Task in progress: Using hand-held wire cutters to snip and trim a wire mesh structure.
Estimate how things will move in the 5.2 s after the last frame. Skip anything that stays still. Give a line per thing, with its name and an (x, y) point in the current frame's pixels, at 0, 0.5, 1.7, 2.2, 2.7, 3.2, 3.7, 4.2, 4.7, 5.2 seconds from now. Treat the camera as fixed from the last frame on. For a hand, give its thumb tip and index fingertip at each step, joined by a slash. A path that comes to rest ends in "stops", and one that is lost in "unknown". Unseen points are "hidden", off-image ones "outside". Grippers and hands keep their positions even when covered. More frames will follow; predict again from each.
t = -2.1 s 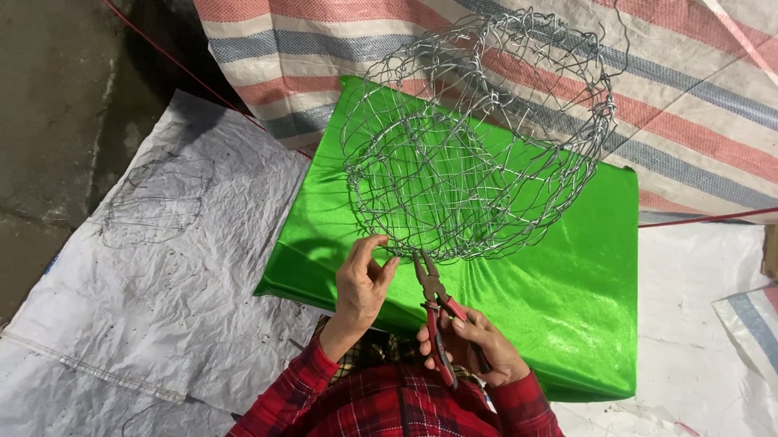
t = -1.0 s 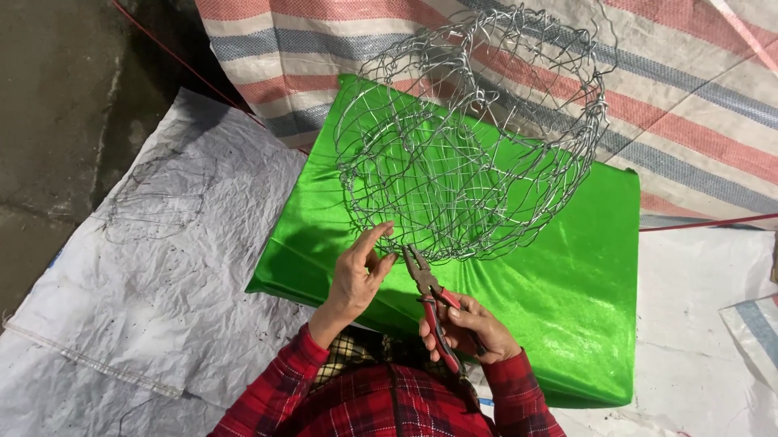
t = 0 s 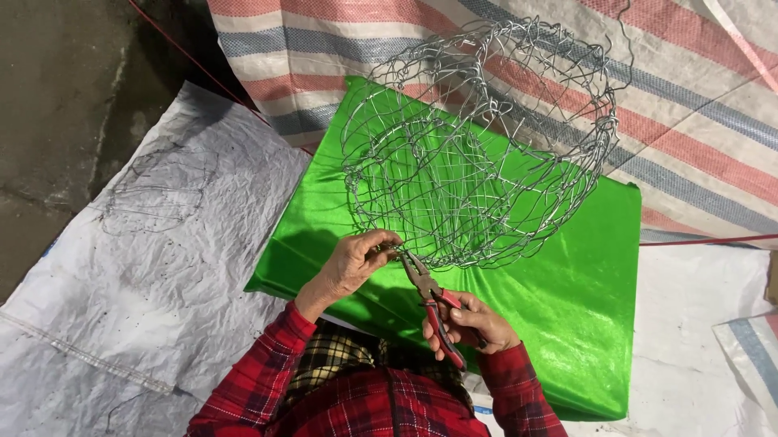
red-handled pliers: (433, 297) (432, 298) (429, 297) (424, 299) (425, 299) (435, 298) (434, 297) (441, 313) (467, 312) (460, 309)
left hand: (392, 261)/(400, 242) (392, 263)/(400, 245) (393, 263)/(402, 248) (393, 260)/(402, 244) (397, 262)/(404, 242) (395, 262)/(404, 244) (396, 258)/(402, 243) (400, 260)/(402, 239) (411, 274)/(413, 254) (422, 267)/(429, 248)
right hand: (452, 315)/(432, 308) (453, 313)/(433, 309) (447, 313)/(429, 307) (435, 318)/(427, 311) (438, 323)/(417, 301) (447, 319)/(432, 306) (443, 318)/(435, 309) (453, 340)/(436, 322) (478, 341)/(464, 324) (470, 337)/(453, 313)

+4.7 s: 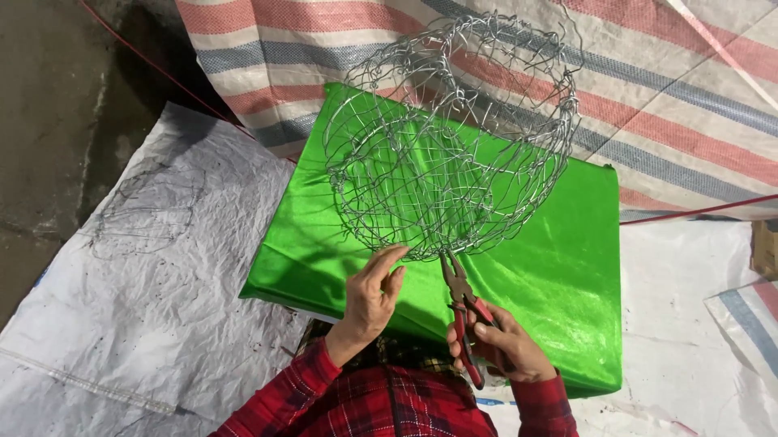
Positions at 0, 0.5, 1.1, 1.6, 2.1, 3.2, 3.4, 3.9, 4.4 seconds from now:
red-handled pliers: (462, 301) (455, 298) (448, 298) (444, 298) (449, 300) (452, 306) (442, 301) stops
left hand: (405, 267)/(406, 248) (416, 261)/(421, 241) (419, 265)/(424, 247) (419, 265)/(423, 247) (421, 263)/(422, 247) (412, 261)/(408, 238) (410, 258)/(406, 240) (426, 305)/(433, 300) (457, 294)/(474, 318)
right hand: (475, 328)/(461, 313) (467, 325)/(449, 303) (462, 330)/(440, 306) (462, 332)/(439, 304) (464, 331)/(445, 307) (466, 338)/(446, 314) (458, 331)/(437, 304) (457, 328)/(435, 302) (447, 330)/(425, 316)

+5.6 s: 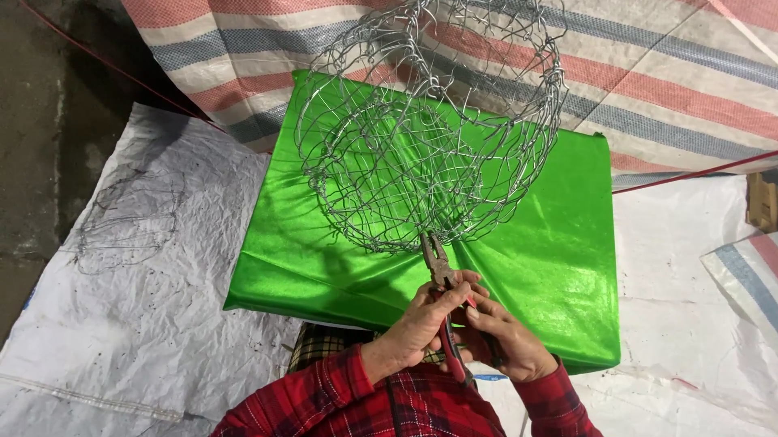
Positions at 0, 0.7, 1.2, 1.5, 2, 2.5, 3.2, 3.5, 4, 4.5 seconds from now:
left hand: (465, 290)/(480, 280) (454, 286)/(474, 275) (455, 287)/(470, 272) (450, 294)/(467, 276) (449, 301)/(465, 282) (450, 304)/(460, 280) (457, 310)/(463, 325) (455, 304)/(467, 328) (430, 295)/(459, 310) (389, 262)/(384, 249)
right hand: (471, 317)/(454, 289) (468, 324)/(445, 296) (462, 329)/(441, 302) (458, 333)/(437, 307) (447, 339)/(431, 312) (454, 328)/(427, 324) (456, 321)/(432, 323) (443, 332)/(441, 291) (454, 327)/(437, 319) (473, 335)/(456, 301)

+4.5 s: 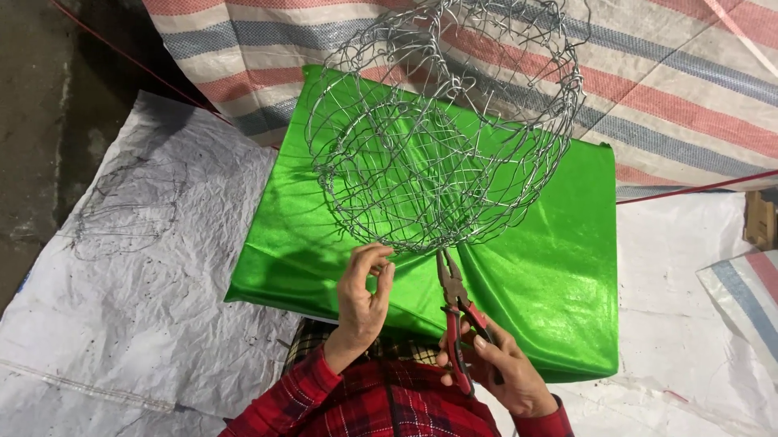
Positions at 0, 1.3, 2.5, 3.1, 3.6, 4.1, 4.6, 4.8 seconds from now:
red-handled pliers: (457, 303) (450, 297) (440, 290) (423, 286) (416, 272) stops
wire mesh basket: (444, 121) (444, 121) (448, 119) (425, 113) stops
left hand: (393, 265)/(389, 251) (444, 313)/(454, 320) (388, 199)/(389, 184) (343, 236)/(335, 225) (410, 295)/(429, 291) (420, 290)/(437, 270) (418, 283)/(455, 276) (415, 282)/(452, 274)
right hand: (474, 341)/(459, 307) (471, 334)/(452, 304) (459, 326)/(448, 313) (448, 319)/(436, 308) (446, 301)/(422, 284) (445, 298)/(420, 273) stops

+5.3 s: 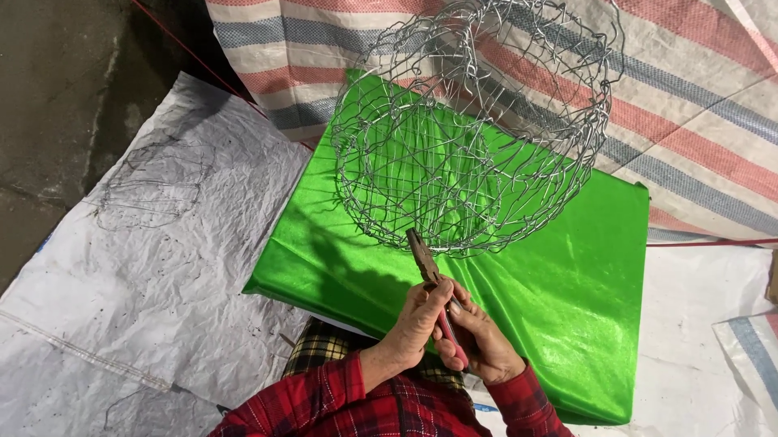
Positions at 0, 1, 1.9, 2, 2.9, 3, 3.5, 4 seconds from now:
red-handled pliers: (433, 280) (435, 270) (451, 260) (452, 259) (461, 261) (461, 261) (467, 260) (476, 255)
wire mesh basket: (472, 127) (467, 123) (476, 121) (477, 120) (483, 122) (483, 123) (485, 123) (488, 119)
left hand: (448, 288)/(463, 305) (450, 279)/(454, 292) (398, 237)/(385, 213) (400, 234)/(391, 214) (414, 242)/(413, 225) (415, 241)/(413, 225) (417, 240)/(415, 230) (418, 234)/(418, 229)
right hand: (454, 309)/(442, 285) (439, 322)/(456, 274) (462, 291)/(462, 254) (463, 289)/(466, 253) (472, 282)/(482, 255) (471, 289)/(483, 253) (489, 278)/(490, 258) (495, 272)/(505, 239)

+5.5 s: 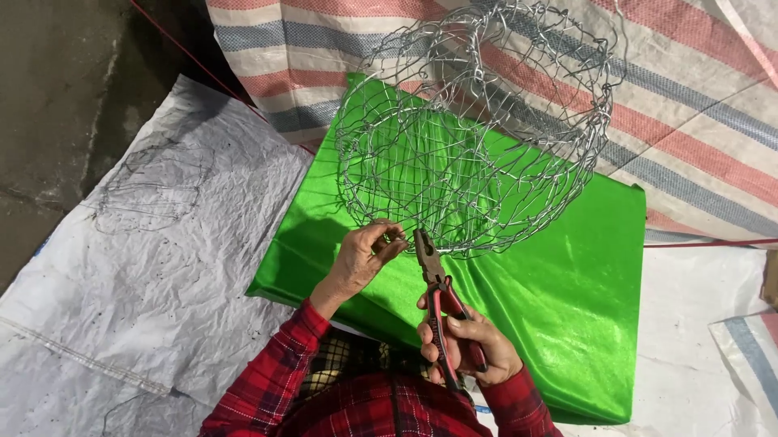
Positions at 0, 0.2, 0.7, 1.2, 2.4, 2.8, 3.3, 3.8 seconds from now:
red-handled pliers: (438, 285) (435, 284) (441, 283) (436, 284) (443, 291) (439, 305) (425, 284) (430, 285)
right hand: (450, 322)/(424, 301) (446, 321)/(423, 298) (458, 318)/(428, 291) (451, 318)/(423, 291) (453, 329)/(439, 308) (448, 344)/(437, 330) (438, 323)/(420, 294) (446, 316)/(415, 294)

